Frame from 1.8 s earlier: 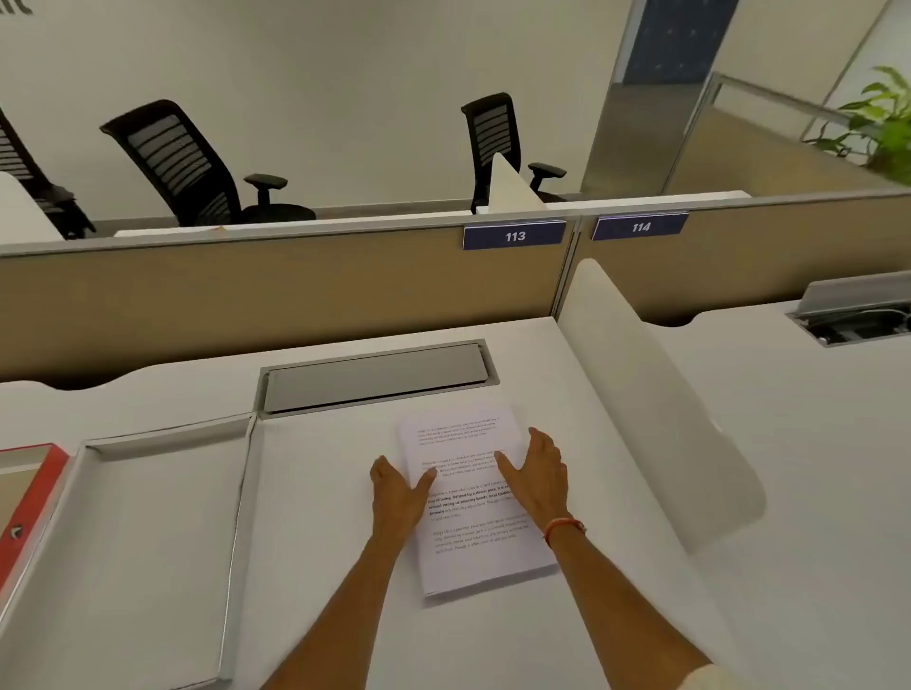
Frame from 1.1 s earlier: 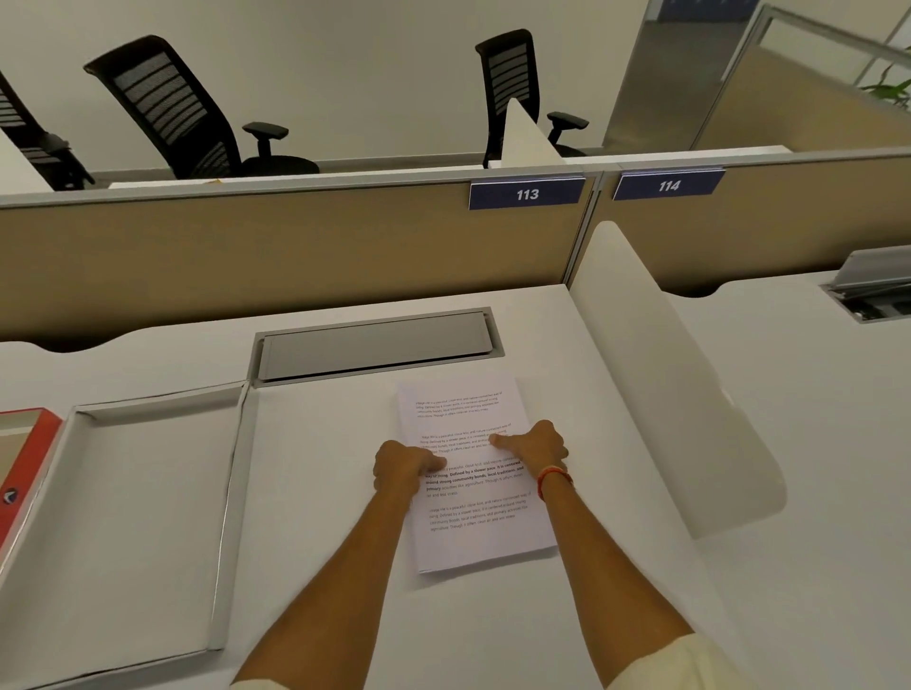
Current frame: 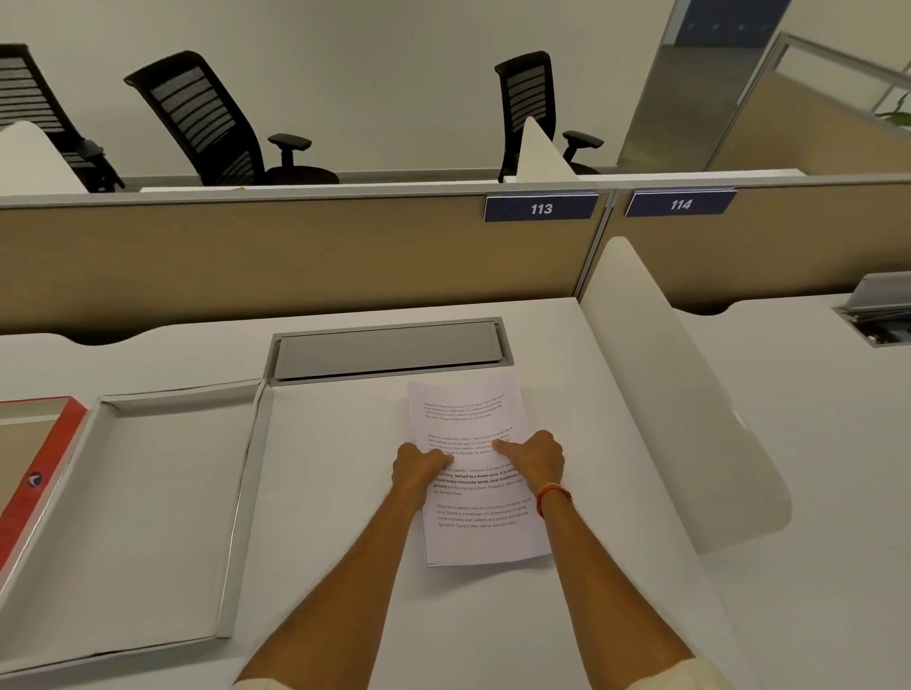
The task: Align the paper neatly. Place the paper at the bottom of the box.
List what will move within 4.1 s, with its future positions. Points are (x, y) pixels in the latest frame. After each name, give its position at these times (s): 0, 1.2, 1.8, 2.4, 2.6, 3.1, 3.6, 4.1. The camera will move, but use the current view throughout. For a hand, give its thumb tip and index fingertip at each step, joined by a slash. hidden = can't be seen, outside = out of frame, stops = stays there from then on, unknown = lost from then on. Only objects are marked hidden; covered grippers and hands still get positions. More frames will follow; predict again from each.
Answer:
stack of printed white paper: (475, 469) (266, 461) (211, 459) (349, 420) (364, 411) (390, 429) (390, 430) (331, 410)
left hand: (453, 460)/(434, 454) (240, 439)/(232, 428) (191, 435)/(190, 423) (322, 409)/(301, 389) (334, 411)/(312, 380) (355, 427)/(335, 399) (348, 436)/(333, 406) (275, 382)/(267, 360)
right hand: (494, 441)/(512, 451) (308, 417)/(323, 417) (255, 409)/(265, 413) (400, 407)/(419, 391) (417, 408)/(434, 384) (429, 436)/(453, 402) (425, 434)/(448, 403) (367, 376)/(396, 369)

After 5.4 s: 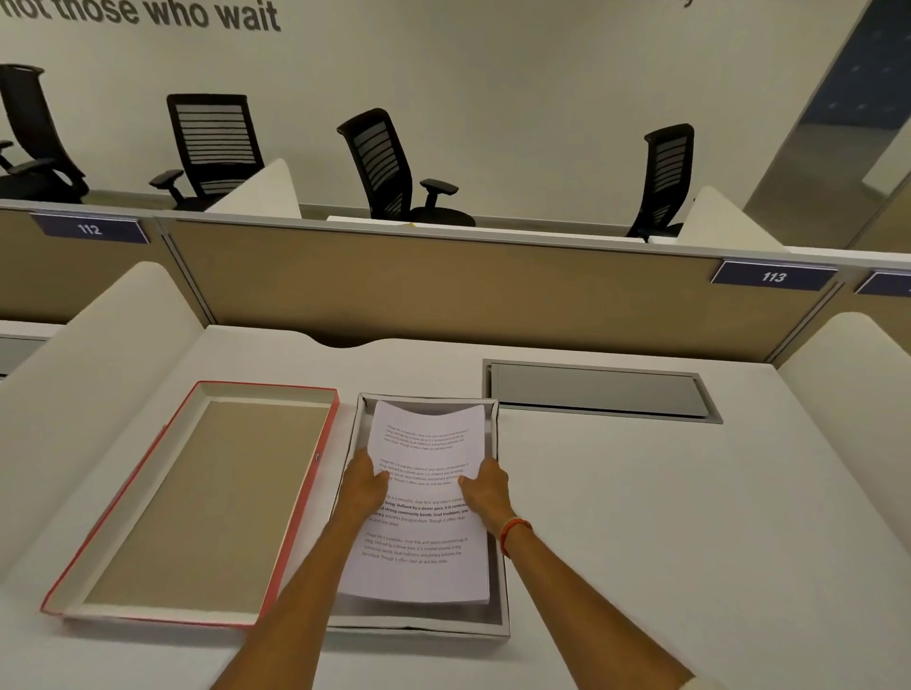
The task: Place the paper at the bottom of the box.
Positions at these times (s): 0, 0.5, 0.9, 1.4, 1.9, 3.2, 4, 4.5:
left hand: (383, 473)/(378, 454) (381, 482)/(374, 460) (376, 485)/(375, 471) (379, 473)/(374, 477) (349, 451)/(358, 474) (384, 550)/(408, 544) (380, 539)/(406, 552) (376, 527)/(385, 562)
right hand: (463, 479)/(470, 472) (466, 485)/(464, 484) (466, 482)/(468, 485) (479, 484)/(484, 482) (488, 484)/(483, 484) (435, 412)/(429, 415) (434, 426)/(426, 426) (437, 416)/(423, 407)

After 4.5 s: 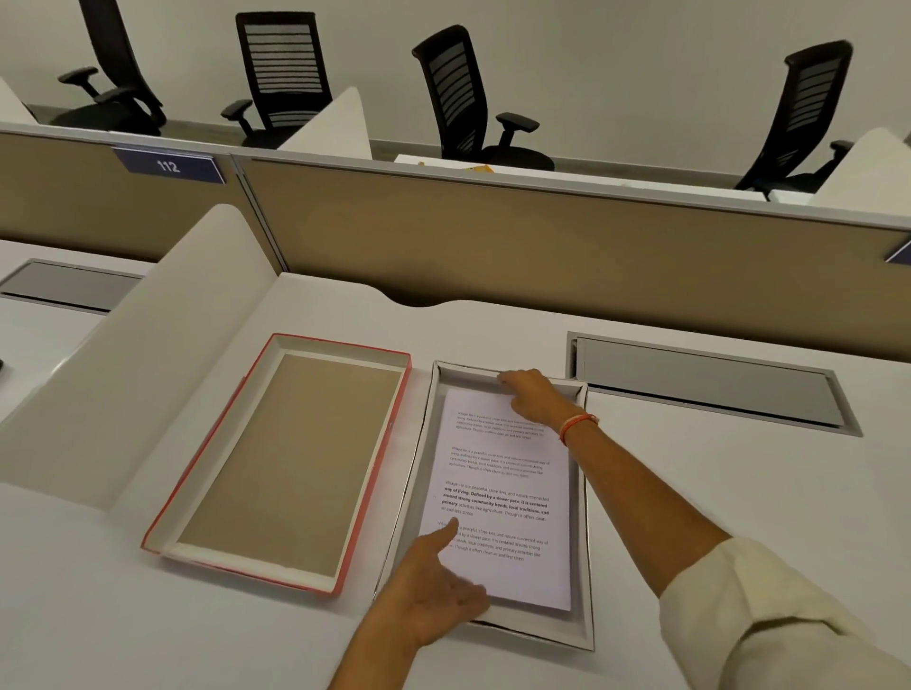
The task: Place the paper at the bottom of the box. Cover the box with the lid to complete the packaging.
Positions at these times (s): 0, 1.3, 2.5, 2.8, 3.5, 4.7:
red-edged box lid: (290, 457) (319, 424) (438, 443) (452, 455) (492, 481) (494, 488)
left hand: (460, 522)/(463, 553) (255, 442)/(233, 402) (389, 419)/(376, 452) (387, 423)/(389, 458) (424, 445)/(410, 440) (449, 440)/(435, 405)
right hand: (519, 396)/(504, 383) (334, 370)/(347, 374) (490, 391)/(508, 389) (530, 407)/(535, 407) (590, 456)/(594, 498) (561, 454)/(582, 423)

